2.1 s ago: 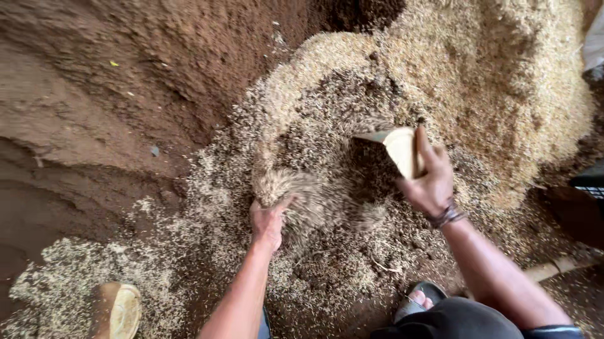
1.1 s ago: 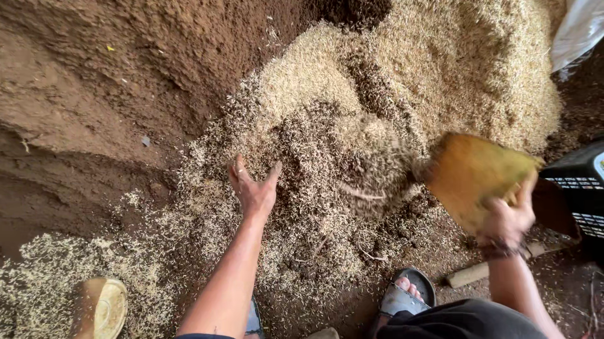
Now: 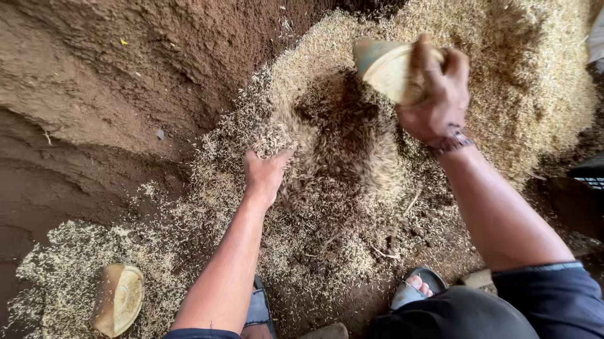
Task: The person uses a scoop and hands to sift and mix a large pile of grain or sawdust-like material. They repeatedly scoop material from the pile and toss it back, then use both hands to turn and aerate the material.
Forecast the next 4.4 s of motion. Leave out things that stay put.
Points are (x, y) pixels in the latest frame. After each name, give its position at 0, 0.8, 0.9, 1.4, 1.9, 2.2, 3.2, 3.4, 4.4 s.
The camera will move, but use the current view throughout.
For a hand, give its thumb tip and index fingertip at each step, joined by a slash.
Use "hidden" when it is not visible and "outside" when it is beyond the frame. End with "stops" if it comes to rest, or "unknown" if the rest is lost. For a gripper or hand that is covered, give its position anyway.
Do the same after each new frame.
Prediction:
yellow plastic scoop: (394, 71) (434, 208) (416, 184) (428, 146) (448, 182) (428, 95) (451, 258) (411, 216) (434, 173)
left hand: (290, 150)/(254, 151) (280, 172)/(248, 179) (283, 174)/(253, 178) (304, 155)/(274, 152) (320, 182)/(276, 145) (316, 187)/(273, 152) (276, 205)/(245, 215) (285, 202)/(254, 211) (264, 202)/(245, 210)
right hand: (393, 91)/(413, 48) (439, 223)/(443, 220) (413, 201)/(425, 183) (448, 160)/(483, 131) (449, 198)/(457, 193) (415, 126)/(434, 105) (462, 285)/(461, 272) (416, 232)/(415, 230) (451, 189)/(486, 142)

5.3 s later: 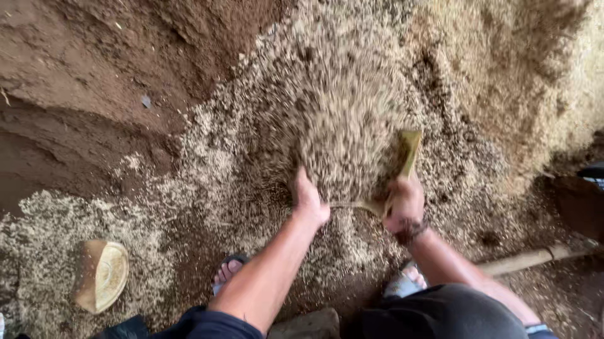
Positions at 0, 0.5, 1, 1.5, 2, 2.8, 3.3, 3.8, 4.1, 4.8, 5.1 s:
yellow plastic scoop: (404, 168) (427, 47) (453, 202) (396, 164) (427, 139) (489, 112) (439, 160) (390, 143) (444, 103) (409, 87) (497, 144)
left hand: (297, 159)/(309, 167) (271, 103)/(270, 94) (255, 178)/(242, 186) (253, 168)/(256, 180) (274, 113)/(311, 114) (218, 127)/(218, 141) (241, 140)/(229, 152) (259, 136)/(283, 143) (294, 100)/(313, 114) (289, 162)/(249, 153) (307, 165)/(263, 151)
right hand: (393, 181)/(402, 158) (433, 96)/(496, 23) (461, 225)/(490, 198) (381, 185)/(391, 163) (413, 154)/(412, 135) (491, 148)/(564, 108) (447, 179)/(450, 153) (380, 164)/(382, 155) (429, 142)/(448, 91) (431, 122)/(432, 73) (505, 164)/(564, 133)

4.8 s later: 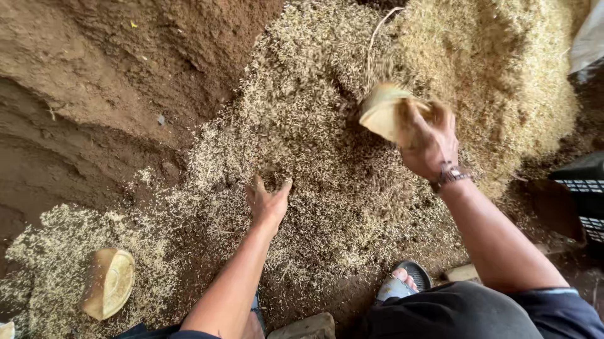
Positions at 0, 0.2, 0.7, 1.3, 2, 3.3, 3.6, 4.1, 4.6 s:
yellow plastic scoop: (392, 113) (474, 160) (497, 154) (436, 93) (327, 149) (403, 155) (403, 106) (454, 119) (436, 174)
left hand: (289, 182)/(251, 176) (304, 185)/(264, 173) (303, 189)/(277, 181) (302, 189)/(278, 181) (313, 182)/(269, 169) (296, 154)/(307, 162) (306, 129)/(312, 132) (259, 137)/(241, 132) (291, 198)/(278, 215)
right hand: (414, 142)/(410, 100) (483, 178)/(528, 148) (492, 174)/(527, 168) (436, 127)/(474, 82) (358, 170)/(351, 143) (391, 180)/(404, 148) (403, 146)/(439, 92) (473, 139)/(508, 99) (452, 186)/(446, 173)

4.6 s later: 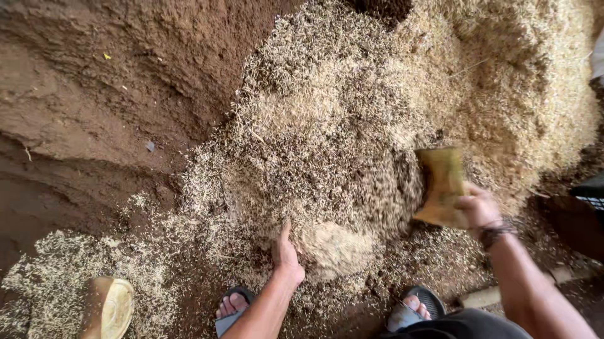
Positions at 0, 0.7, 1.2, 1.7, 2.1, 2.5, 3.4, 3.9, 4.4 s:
yellow plastic scoop: (442, 186) (389, 122) (492, 220) (402, 246) (399, 143) (441, 178) (359, 239) (329, 241) (322, 222)
left hand: (287, 217)/(276, 231) (268, 139)/(299, 128) (285, 230)/(293, 253) (314, 225)/(321, 237) (289, 134)/(305, 132) (266, 200)/(257, 207) (312, 215)/(323, 209) (279, 231)/(274, 224) (235, 226)/(228, 234)
right hand: (458, 201)/(452, 186) (403, 159)/(424, 102) (513, 248)/(544, 208) (405, 268)/(407, 240) (404, 161)/(430, 117) (461, 203)/(487, 154) (403, 268)/(383, 182) (326, 238)/(335, 217) (308, 230)/(324, 204)

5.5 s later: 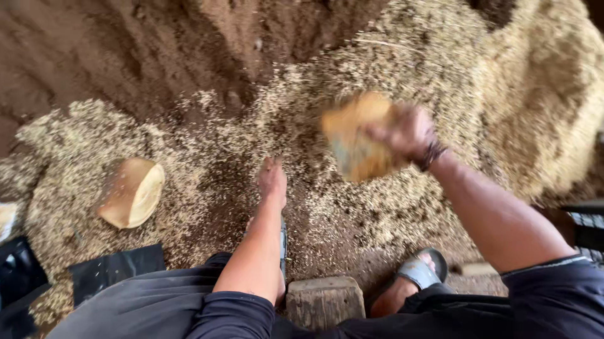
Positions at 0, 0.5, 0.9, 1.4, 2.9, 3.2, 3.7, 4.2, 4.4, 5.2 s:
yellow plastic scoop: (363, 137) (437, 176) (428, 237) (420, 199) (474, 202) stops
left hand: (281, 158)/(271, 160) (322, 179)/(311, 181) (343, 182)/(328, 178) (357, 160)/(361, 181) (428, 91)/(401, 69) (387, 91)/(365, 47) (381, 100)/(371, 46) (372, 92)/(377, 98) (375, 94)/(385, 78) (383, 124)/(388, 85)
right hand: (366, 134)/(379, 121) (420, 159)/(431, 157) (399, 220)/(409, 205) (402, 192)/(416, 184) (465, 36)/(480, 25) (417, 110)/(425, 69) (401, 71)/(424, 22) (429, 75)/(441, 57) (431, 96)/(451, 72) (402, 123)/(454, 115)

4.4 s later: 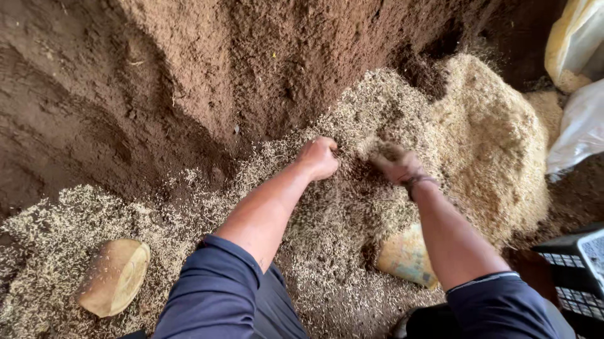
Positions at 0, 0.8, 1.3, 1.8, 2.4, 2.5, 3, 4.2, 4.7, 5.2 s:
left hand: (325, 164)/(331, 150) (335, 189)/(335, 156) (338, 177)/(345, 144) (334, 186)/(341, 161) (337, 184)/(339, 168) (340, 169)/(338, 174) (340, 177)/(334, 169) (339, 191)/(340, 162) (333, 186)/(340, 165) (347, 186)/(340, 164)
right hand: (371, 162)/(383, 141) (353, 185)/(395, 174) (367, 176)/(400, 176) (364, 182)/(384, 176) (343, 197)/(345, 193) (361, 187)/(358, 185) (410, 183)/(406, 189) (369, 194)/(369, 194) (355, 191)/(371, 173) (347, 187)/(349, 172)

